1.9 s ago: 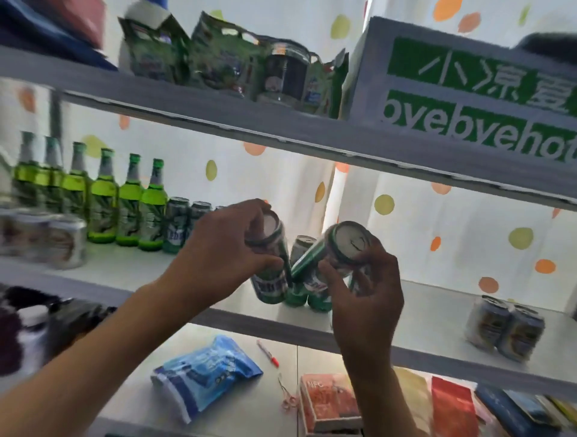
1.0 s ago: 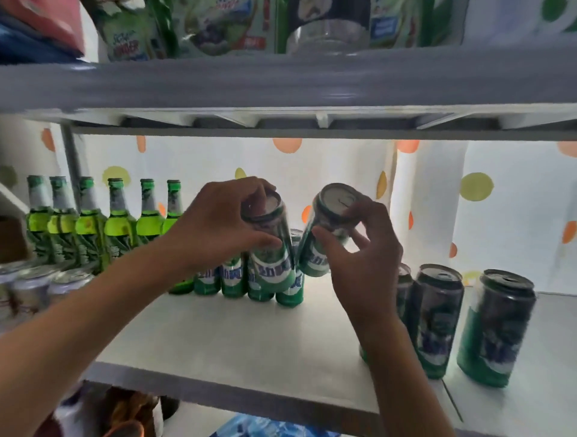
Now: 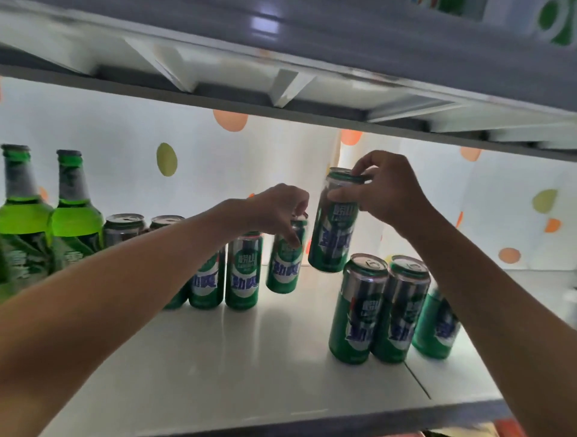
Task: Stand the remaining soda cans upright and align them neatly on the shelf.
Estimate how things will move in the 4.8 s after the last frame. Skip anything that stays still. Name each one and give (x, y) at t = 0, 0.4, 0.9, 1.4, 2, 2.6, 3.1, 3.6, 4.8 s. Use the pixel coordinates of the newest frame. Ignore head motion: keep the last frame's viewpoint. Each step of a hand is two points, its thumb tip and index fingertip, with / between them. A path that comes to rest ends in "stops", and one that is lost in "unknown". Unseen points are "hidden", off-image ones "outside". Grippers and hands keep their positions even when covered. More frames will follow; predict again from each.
tall green and silver can: (286, 257) (276, 270) (275, 271) (278, 265) stops
tall green and silver can: (335, 221) (332, 241) (323, 253) (308, 263) (305, 270) (315, 259) stops
tall green and silver can: (358, 309) (358, 309) (358, 309) (358, 309) (358, 309) (358, 309) (358, 309) (361, 310) (366, 255)
tall green and silver can: (399, 309) (399, 309) (399, 309) (399, 309) (399, 309) (399, 309) (399, 309) (400, 309) (424, 255)
left hand: (298, 249)/(296, 216) (289, 260)/(286, 224) (291, 260)/(293, 221) (294, 244)/(290, 224) (291, 261)/(288, 231) (300, 270)/(297, 241) (372, 293)/(365, 268) (396, 301)/(378, 272) (394, 240)/(365, 216)
right hand: (325, 197)/(353, 178) (321, 218)/(340, 193) (321, 233)/(327, 223) (312, 243)/(313, 231) (303, 251)/(310, 244) (348, 235)/(346, 215) (401, 289)/(408, 252) (411, 296)/(423, 272) (427, 252)/(448, 232)

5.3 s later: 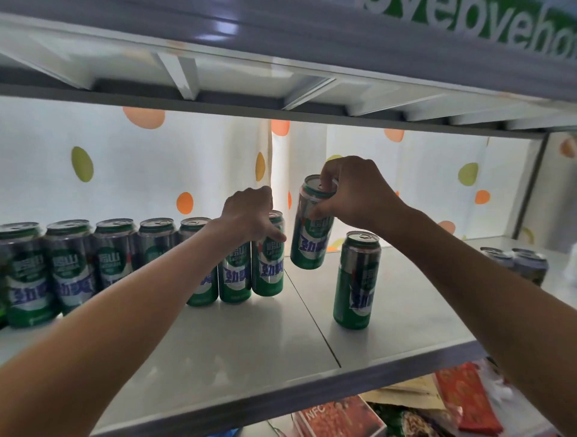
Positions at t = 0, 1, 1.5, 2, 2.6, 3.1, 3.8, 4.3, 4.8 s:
tall green and silver can: (312, 223) (298, 247) (298, 257) (298, 256) (302, 250) stops
tall green and silver can: (357, 280) (357, 280) (357, 280) (357, 280) (357, 280) (356, 280) (348, 250) (331, 247) (329, 255)
left hand: (290, 240)/(267, 210) (269, 256)/(268, 230) (271, 265)/(269, 233) (273, 264)/(270, 233) (289, 282)/(301, 260) (307, 297)/(320, 264) (291, 285)/(301, 255) stops
right hand: (307, 218)/(325, 194) (289, 236)/(304, 218) (299, 244)/(308, 228) (297, 247)/(307, 231) (318, 214)/(324, 206) (354, 264)/(365, 240) (344, 238)/(360, 222) (328, 230)/(341, 215) (324, 240)/(335, 221)

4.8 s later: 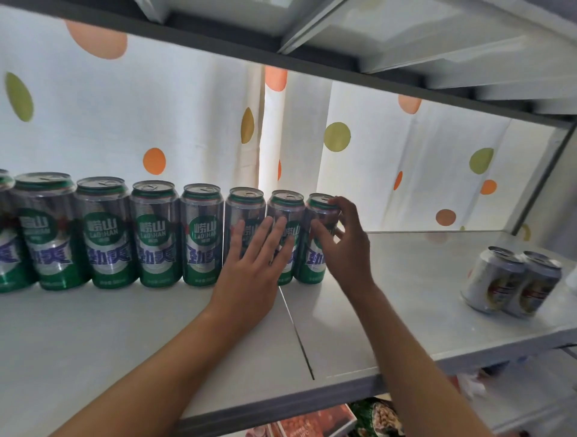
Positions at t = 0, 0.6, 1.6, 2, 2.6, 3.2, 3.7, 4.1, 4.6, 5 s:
short silver and gold can: outside outside outside outside outside outside outside outside (532, 197) (403, 232)
short silver and gold can: outside outside outside outside outside outside outside outside (569, 190) (464, 216)
left hand: (267, 275)/(282, 235) (281, 279)/(297, 232) outside outside outside outside outside outside (573, 193)/(553, 166) (430, 229)/(413, 210)
right hand: (312, 223)/(328, 202) (330, 235)/(363, 198) outside outside outside outside outside outside outside (470, 215)/(500, 201)

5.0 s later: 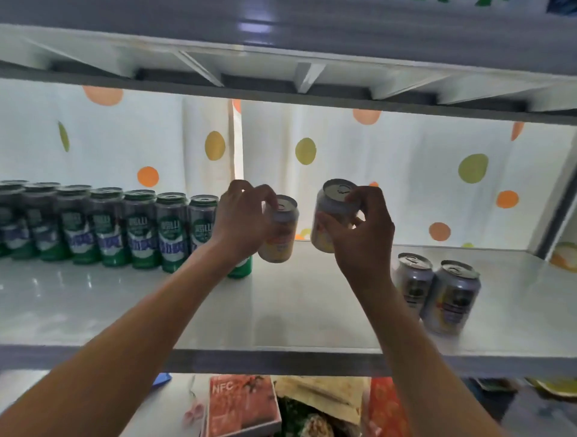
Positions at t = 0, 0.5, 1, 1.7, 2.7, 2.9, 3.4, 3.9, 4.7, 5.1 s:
short silver and gold can: (278, 229) (269, 250) (269, 252) (272, 248) stops
short silver and gold can: (334, 215) (312, 233) (302, 229) (302, 243) (295, 250) (309, 249) stops
short silver and gold can: (412, 284) (412, 284) (412, 284) (412, 284) (412, 284) (412, 284) (412, 284) (415, 290) (375, 242) (348, 226)
short silver and gold can: (450, 298) (450, 298) (450, 298) (450, 298) (450, 298) (450, 298) (450, 298) (451, 298) (417, 242) (380, 218)
left hand: (294, 226)/(278, 208) (284, 241)/(272, 227) (273, 243)/(272, 218) (261, 239)/(264, 214) (272, 255)/(279, 229) (286, 262)/(292, 229) (424, 264)/(442, 237) (431, 302)/(418, 269) (386, 252)/(368, 228) (364, 227)/(340, 209)
right hand: (319, 212)/(345, 198) (300, 229)/(319, 216) (292, 224)/(310, 215) (294, 236)/(312, 226) (294, 245)/(300, 226) (320, 243)/(323, 222) (469, 258)/(471, 242) (452, 298)/(468, 277) (415, 247)/(431, 224) (374, 221)/(388, 205)

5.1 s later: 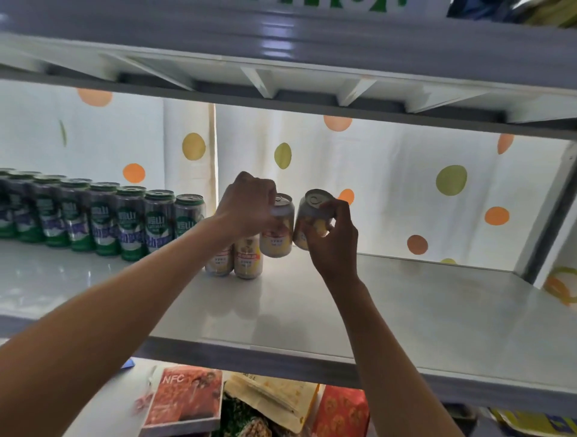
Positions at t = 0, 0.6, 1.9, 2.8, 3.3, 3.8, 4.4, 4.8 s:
short silver and gold can: (277, 225) (278, 240) (280, 254) (274, 260) stops
short silver and gold can: (313, 220) (320, 241) (306, 257) (303, 263) stops
left hand: (292, 228)/(271, 208) (291, 239)/(276, 219) (287, 256)/(272, 235) (143, 278)/(136, 238) outside outside outside outside
right hand: (305, 223)/(321, 207) (313, 244)/(327, 230) (301, 258)/(310, 240) (155, 278)/(160, 230) outside outside outside outside

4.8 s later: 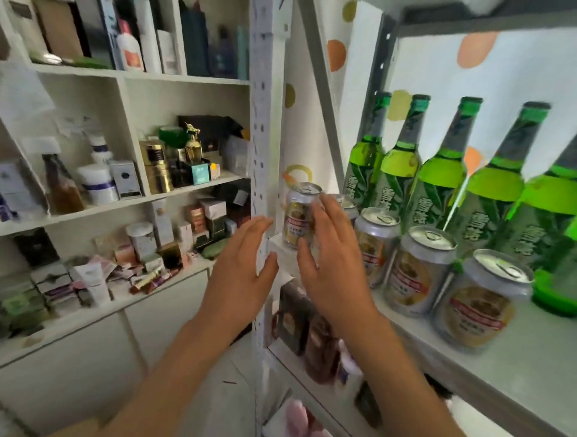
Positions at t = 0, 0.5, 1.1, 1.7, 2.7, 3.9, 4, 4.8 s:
short silver and gold can: (300, 215) (307, 216) (299, 215) (297, 249) hidden hidden hidden hidden
short silver and gold can: (343, 209) (327, 229) (319, 230) (353, 281) hidden hidden hidden hidden
left hand: (275, 250)/(272, 215) (303, 210)/(308, 187) (293, 215)/(286, 199) (294, 263)/(274, 236) unknown
right hand: (304, 235)/(317, 198) (314, 218)/(328, 198) (308, 233)/(310, 215) (320, 290)/(351, 289) unknown

